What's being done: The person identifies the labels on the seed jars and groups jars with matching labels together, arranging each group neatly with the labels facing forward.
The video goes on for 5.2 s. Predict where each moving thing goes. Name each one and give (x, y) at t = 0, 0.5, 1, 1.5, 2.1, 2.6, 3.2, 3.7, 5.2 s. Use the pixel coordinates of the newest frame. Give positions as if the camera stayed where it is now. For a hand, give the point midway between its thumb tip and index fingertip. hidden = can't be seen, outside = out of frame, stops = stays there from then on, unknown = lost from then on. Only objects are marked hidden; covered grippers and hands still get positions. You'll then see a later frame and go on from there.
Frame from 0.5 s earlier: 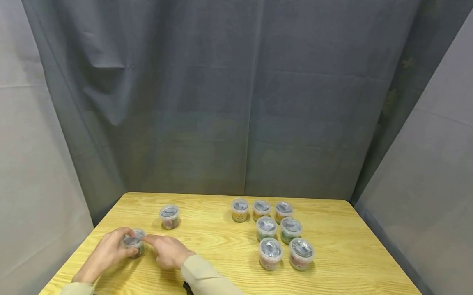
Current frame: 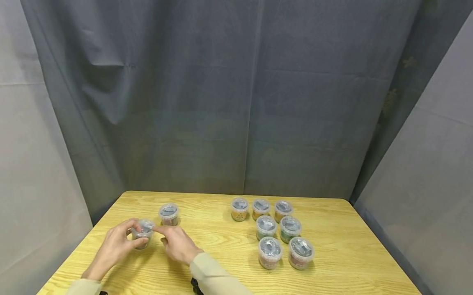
seed jar with teal label: (143, 234) (162, 229) (176, 225) (186, 224) (198, 221) (205, 215) (210, 216) (213, 216) (228, 217)
left hand: (154, 234) (170, 228) (183, 223) (193, 218) (204, 211) (212, 214) (214, 211) (218, 214) (234, 214)
right hand: (167, 232) (178, 224) (190, 219) (199, 217) (211, 213) (221, 209) (223, 208) (226, 211) (242, 215)

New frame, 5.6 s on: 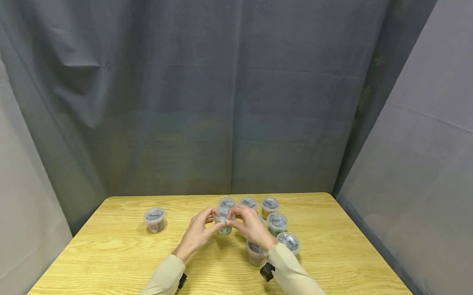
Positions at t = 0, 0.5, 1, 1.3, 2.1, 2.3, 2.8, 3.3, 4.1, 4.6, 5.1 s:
seed jar with purple label: (154, 220) (154, 220) (154, 220) (154, 220) (154, 220) (154, 220) (154, 220) (154, 220) (157, 221) (163, 223) (174, 222)
left hand: (230, 218) (233, 226) (233, 228) (234, 229) (223, 219) (214, 218) (197, 218) (174, 216) (166, 221) (172, 223) (181, 220)
right hand: (234, 220) (240, 225) (240, 228) (240, 228) (227, 225) (218, 225) (204, 227) (189, 224) (175, 221) (182, 220) (187, 216)

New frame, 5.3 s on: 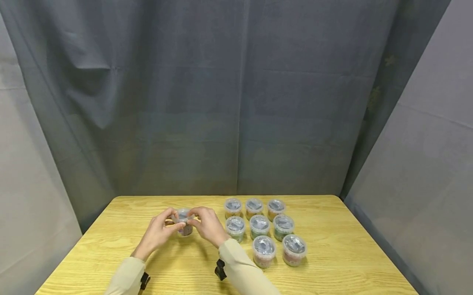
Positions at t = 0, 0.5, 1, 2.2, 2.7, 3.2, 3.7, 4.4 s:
seed jar with purple label: (184, 222) (194, 218) (206, 215) (214, 215) (214, 214) (214, 213) (215, 212) (219, 214)
left hand: (190, 219) (200, 212) (212, 210) (222, 213) (221, 212) (220, 211) (222, 210) (226, 211)
right hand: (196, 216) (207, 213) (220, 209) (228, 212) (228, 209) (228, 209) (229, 207) (232, 208)

